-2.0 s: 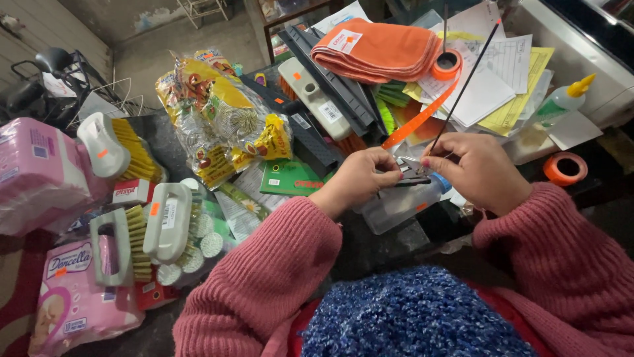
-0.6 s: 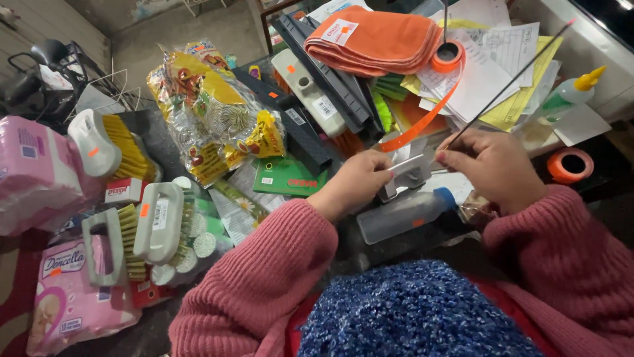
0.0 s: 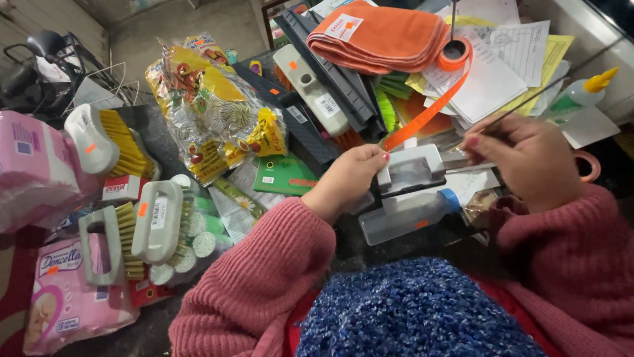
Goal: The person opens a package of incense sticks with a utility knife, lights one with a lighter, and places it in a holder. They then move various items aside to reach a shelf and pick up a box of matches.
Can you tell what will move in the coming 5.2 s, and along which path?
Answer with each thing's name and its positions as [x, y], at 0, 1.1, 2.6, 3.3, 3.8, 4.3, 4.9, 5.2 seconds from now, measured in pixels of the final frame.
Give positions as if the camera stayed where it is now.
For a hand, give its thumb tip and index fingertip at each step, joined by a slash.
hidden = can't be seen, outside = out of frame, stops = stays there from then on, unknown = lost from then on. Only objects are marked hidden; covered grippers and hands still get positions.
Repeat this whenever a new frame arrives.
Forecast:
long dark incense stick: [535, 96] [539, 109] [504, 82] [470, 70] [466, 73] [482, 86] [554, 9] outside
white and black metal hole punch: [411, 170] [391, 160] [384, 174] [381, 174] [374, 173] [379, 180] [423, 134] [520, 33]
left hand: [387, 156]/[390, 168] [357, 143]/[370, 160] [362, 148]/[376, 163] [358, 145]/[377, 159] [354, 145]/[370, 159] [361, 156]/[385, 167] [348, 136]/[384, 141] [348, 127]/[381, 138]
right hand: [470, 143]/[466, 142] [459, 148]/[460, 143] [419, 151]/[417, 150] [404, 162]/[399, 162] [411, 164]/[396, 147] [395, 200]/[386, 171] [434, 145]/[439, 117] [529, 43]/[533, 22]

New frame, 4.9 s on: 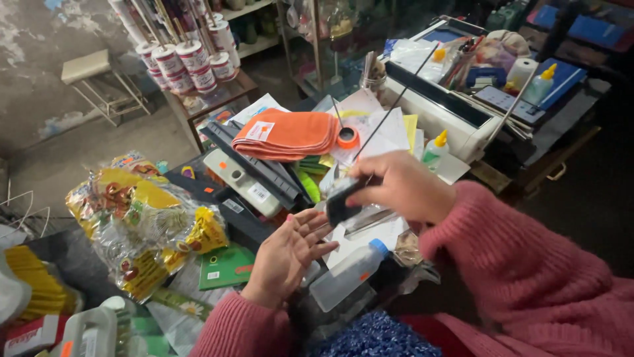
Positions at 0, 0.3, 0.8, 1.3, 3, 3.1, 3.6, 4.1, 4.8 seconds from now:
long dark incense stick: [394, 106] [419, 60] hidden hidden hidden hidden [561, 155] [558, 152] [551, 153]
white and black metal hole punch: [344, 199] [385, 119] [429, 84] [426, 68] hidden [578, 128] [516, 171] [508, 170] [508, 169]
left hand: [287, 214]/[319, 211] [285, 207]/[315, 209] [300, 215]/[325, 219] [318, 222]/[333, 227] [296, 330]/[300, 303] [297, 327]/[302, 301] [303, 319]/[306, 296] stops
right hand: [354, 206]/[351, 184] [392, 125]/[391, 111] [434, 78]/[441, 69] [433, 64]/[440, 52] [583, 115]/[588, 109] [570, 132]/[578, 122] [512, 176]/[525, 167] [504, 172]/[510, 166] [504, 176]/[510, 166]

